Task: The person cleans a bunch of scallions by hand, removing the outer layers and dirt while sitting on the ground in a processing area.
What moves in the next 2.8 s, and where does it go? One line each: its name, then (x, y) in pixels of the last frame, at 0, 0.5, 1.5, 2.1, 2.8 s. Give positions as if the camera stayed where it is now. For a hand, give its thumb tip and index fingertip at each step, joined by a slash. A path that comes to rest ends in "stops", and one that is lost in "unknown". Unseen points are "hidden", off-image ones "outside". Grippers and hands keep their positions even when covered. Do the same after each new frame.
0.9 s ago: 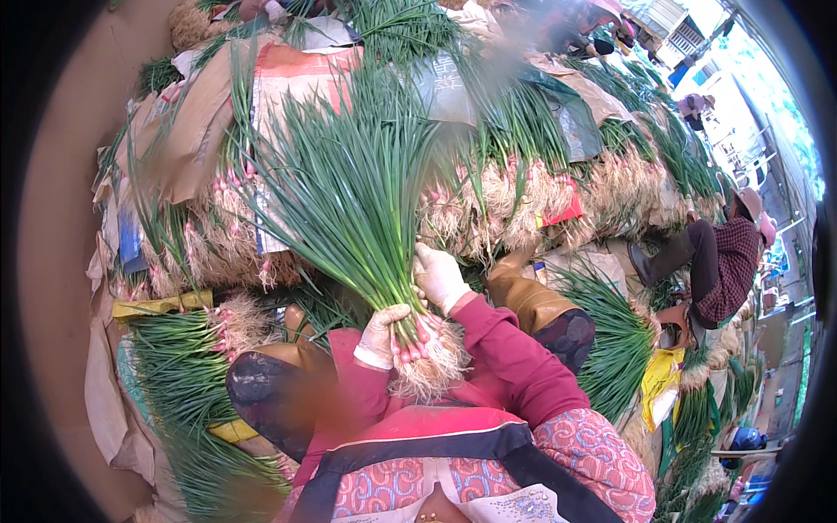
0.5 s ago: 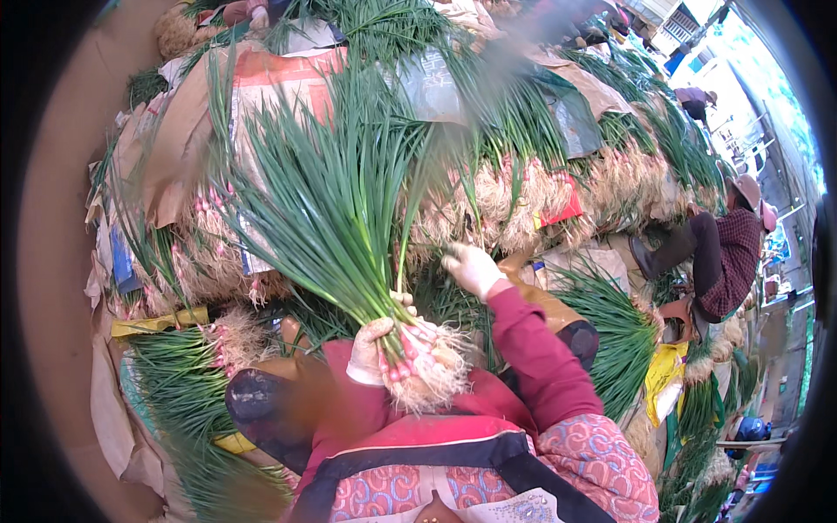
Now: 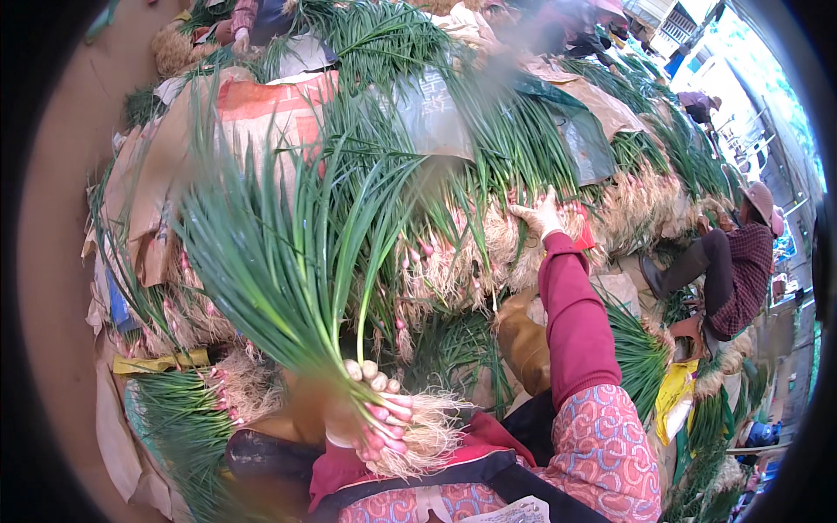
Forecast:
large bunch of scallions: (303, 311) (300, 321) (324, 315) stops
small handful of scallions: (523, 173) (433, 164) (404, 201) (411, 209) (411, 209)
left hand: (347, 407)/(355, 376) (346, 393)/(358, 356) (362, 384)/(378, 328) stops
right hand: (513, 208)/(551, 186) (462, 240)/(472, 196) (403, 252)/(396, 240) (436, 228)/(460, 205) (537, 200)/(545, 193)

